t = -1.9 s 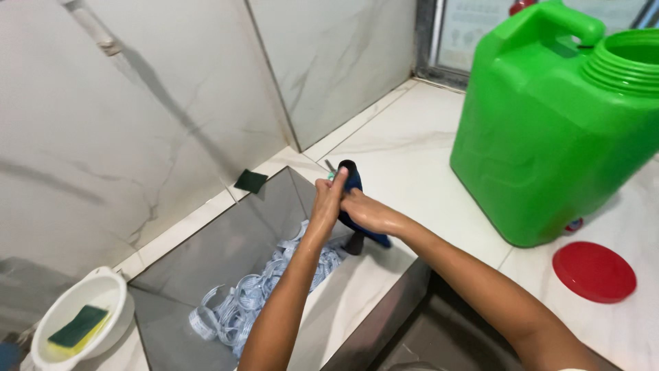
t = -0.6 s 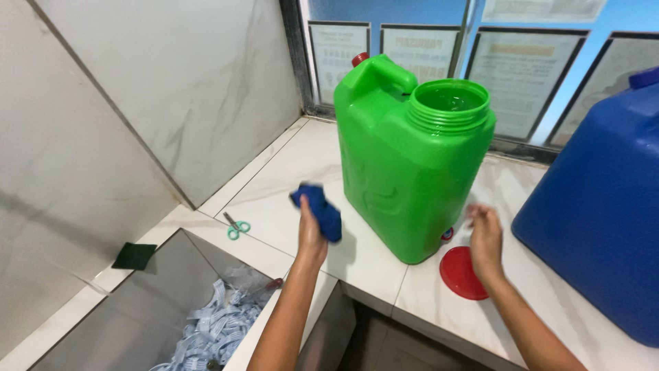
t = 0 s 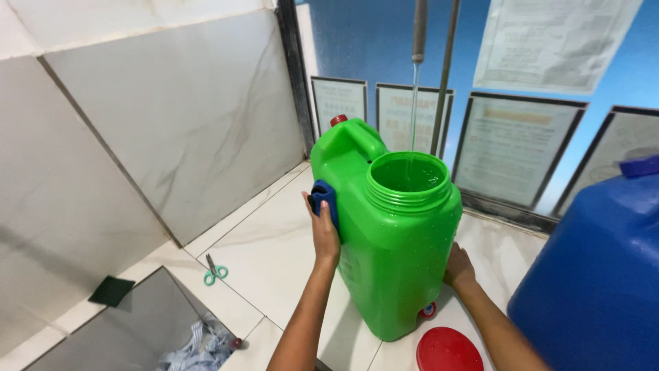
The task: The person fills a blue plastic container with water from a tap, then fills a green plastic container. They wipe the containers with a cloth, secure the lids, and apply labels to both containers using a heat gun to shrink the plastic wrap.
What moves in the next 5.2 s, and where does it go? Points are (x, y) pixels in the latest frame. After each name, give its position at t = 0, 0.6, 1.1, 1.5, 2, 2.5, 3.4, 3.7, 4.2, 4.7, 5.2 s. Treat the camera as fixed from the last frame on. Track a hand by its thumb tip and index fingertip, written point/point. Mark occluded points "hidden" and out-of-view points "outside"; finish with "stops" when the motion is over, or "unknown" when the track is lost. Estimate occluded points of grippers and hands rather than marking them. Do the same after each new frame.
blue and black cloth: (324, 201) (347, 283) (345, 328) (345, 328) (345, 328) (345, 328) (340, 331) (458, 337) (419, 176) (457, 199) (411, 299)
large red screw lid: (449, 352) (440, 344) (482, 183) (408, 171) (418, 167) (416, 166) (423, 175) (418, 161) (413, 175) stops
left hand: (323, 204)/(305, 195) (345, 305)/(342, 272) (343, 304)/(344, 273) (328, 241)/(332, 221) (374, 137)/(345, 129) (397, 158)/(389, 145) (452, 190)/(434, 146) (464, 178)/(457, 142) (410, 325)/(422, 311) (361, 248)/(344, 225) (306, 278)/(308, 264)
right hand: (433, 260)/(433, 241) (427, 369)/(439, 317) (481, 203)/(484, 142) (385, 173)/(398, 142) (444, 119)/(457, 148) (446, 138)/(439, 133) (346, 342)/(342, 329) (471, 316)/(463, 315) (382, 189)/(383, 176) (468, 178)/(470, 179) (396, 294)/(413, 267)

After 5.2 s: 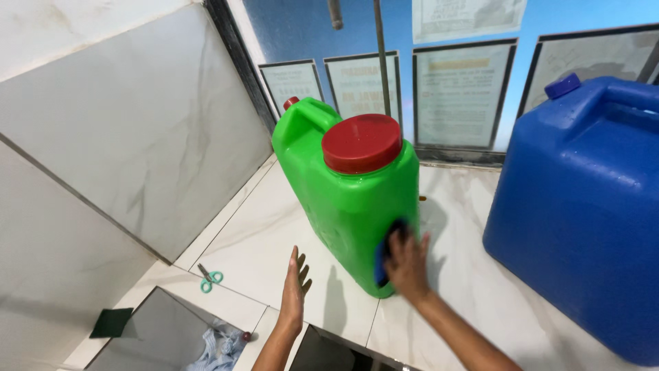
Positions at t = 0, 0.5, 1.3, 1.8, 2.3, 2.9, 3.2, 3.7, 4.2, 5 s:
blue and black cloth: (389, 253) (419, 248) (411, 229) (324, 230) (300, 148) (309, 199) (312, 232) (310, 214) (396, 270) (470, 252)
left hand: (292, 259)/(294, 247) (321, 233)/(330, 231) (316, 230)/(326, 228) (337, 280)/(336, 243) (306, 157)/(304, 130) (320, 210)/(309, 194) (313, 232)/(310, 226) (314, 218)/(309, 211) (404, 277)/(387, 265) (646, 156)/(657, 142)
right hand: (378, 253)/(388, 225) (416, 241)/(426, 228) (416, 210)/(407, 205) (354, 260)/(339, 222) (408, 210)/(421, 178) (413, 210)/(428, 179) (415, 208)/(432, 177) (418, 207)/(438, 175) (503, 289)/(510, 255) outside

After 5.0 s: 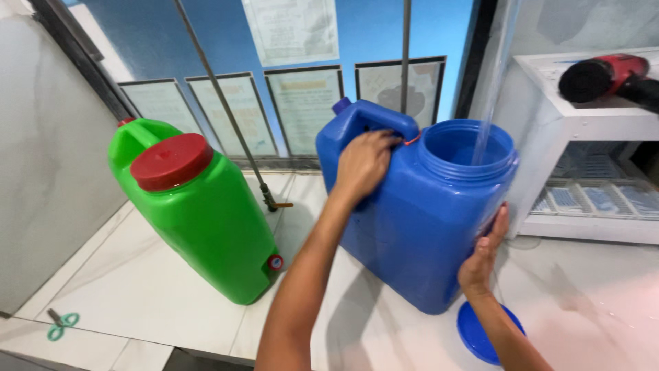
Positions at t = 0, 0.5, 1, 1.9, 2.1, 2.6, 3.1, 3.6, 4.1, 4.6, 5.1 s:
blue and black cloth: (309, 248) (343, 233) (439, 251) (453, 305) (426, 331) (214, 341) outside outside outside outside outside
left hand: (385, 154)/(394, 144) (337, 224)/(332, 216) (470, 275)/(459, 247) (403, 264)/(383, 239) (408, 282)/(386, 254) (198, 364)/(214, 342) outside outside outside outside outside
right hand: (487, 241)/(506, 206) (492, 239)/(511, 206) (505, 257)/(503, 222) (462, 282)/(481, 280) (440, 309)/(460, 306) (203, 342)/(205, 332) outside outside outside outside outside

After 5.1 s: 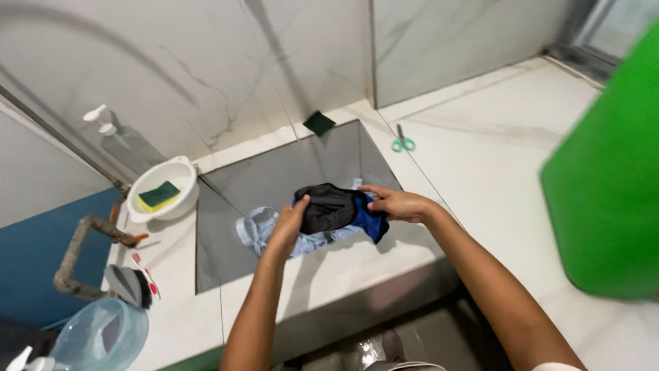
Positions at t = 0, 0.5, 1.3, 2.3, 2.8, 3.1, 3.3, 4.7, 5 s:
blue and black cloth: (340, 210) outside outside stops
left hand: (307, 196)/(314, 205) (469, 358)/outside outside outside outside outside outside outside outside
right hand: (370, 206)/(360, 190) outside/(526, 359) outside outside outside outside outside outside outside

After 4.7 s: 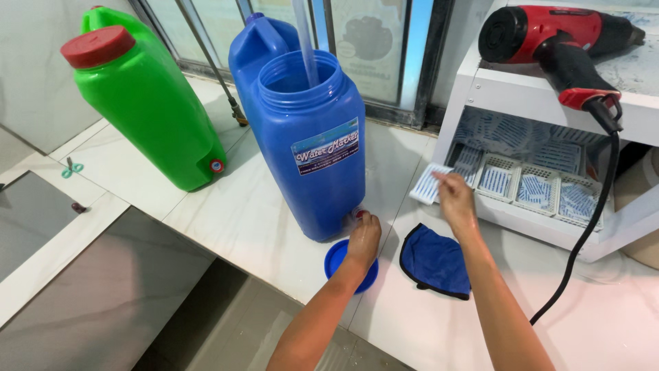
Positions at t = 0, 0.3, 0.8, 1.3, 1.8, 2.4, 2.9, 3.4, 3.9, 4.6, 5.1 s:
red and black heat gun: (556, 41) (556, 41) (556, 41) (556, 41) (556, 41) (556, 41) (556, 41) (556, 41) (556, 41) (556, 41) (584, 43)
printed plastic shrink seal: (430, 183) (369, 251) (257, 234) (214, 193) (219, 168) (226, 174) (225, 173) stops
small printed plastic shrink seal: hidden hidden hidden hidden hidden hidden hidden hidden hidden (403, 177) (298, 223)
left hand: (367, 234)/(370, 224) (350, 243)/(355, 235) (252, 231)/(255, 235) (204, 190)/(208, 194) (221, 180)/(223, 169) (239, 177)/(239, 177) (235, 186)/(235, 182) (300, 231)/(297, 231) (343, 255)/(333, 261) (414, 186)/(417, 185) (299, 223)/(304, 217)
right hand: (440, 186)/(432, 178) (377, 250)/(373, 228) (266, 232)/(269, 219) (236, 187)/(235, 188) (273, 227)/(276, 227) (393, 215)/(402, 209) (370, 226)/(386, 208) (539, 196)/(536, 191) (552, 185)/(551, 184) (453, 170)/(458, 158) (556, 71)/(598, 57)

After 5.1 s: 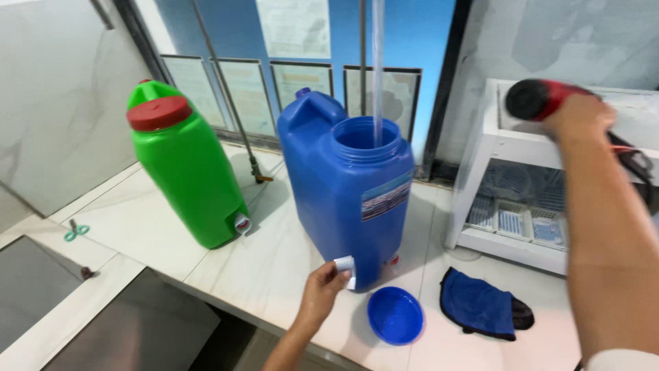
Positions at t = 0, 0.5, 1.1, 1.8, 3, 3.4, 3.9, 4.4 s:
red and black heat gun: (561, 103) (431, 132) (216, 180) (99, 61) (82, 49) (91, 47) (112, 44) (93, 43)
small printed plastic shrink seal: (346, 271) (247, 243) (102, 176) (156, 82) (180, 86) stops
left hand: (348, 271)/(350, 264) (244, 242)/(243, 243) (102, 177)/(104, 179) (155, 77)/(157, 77) (180, 88)/(181, 86) (162, 79)/(173, 82) (167, 90)/(175, 82) (171, 97)/(177, 86)

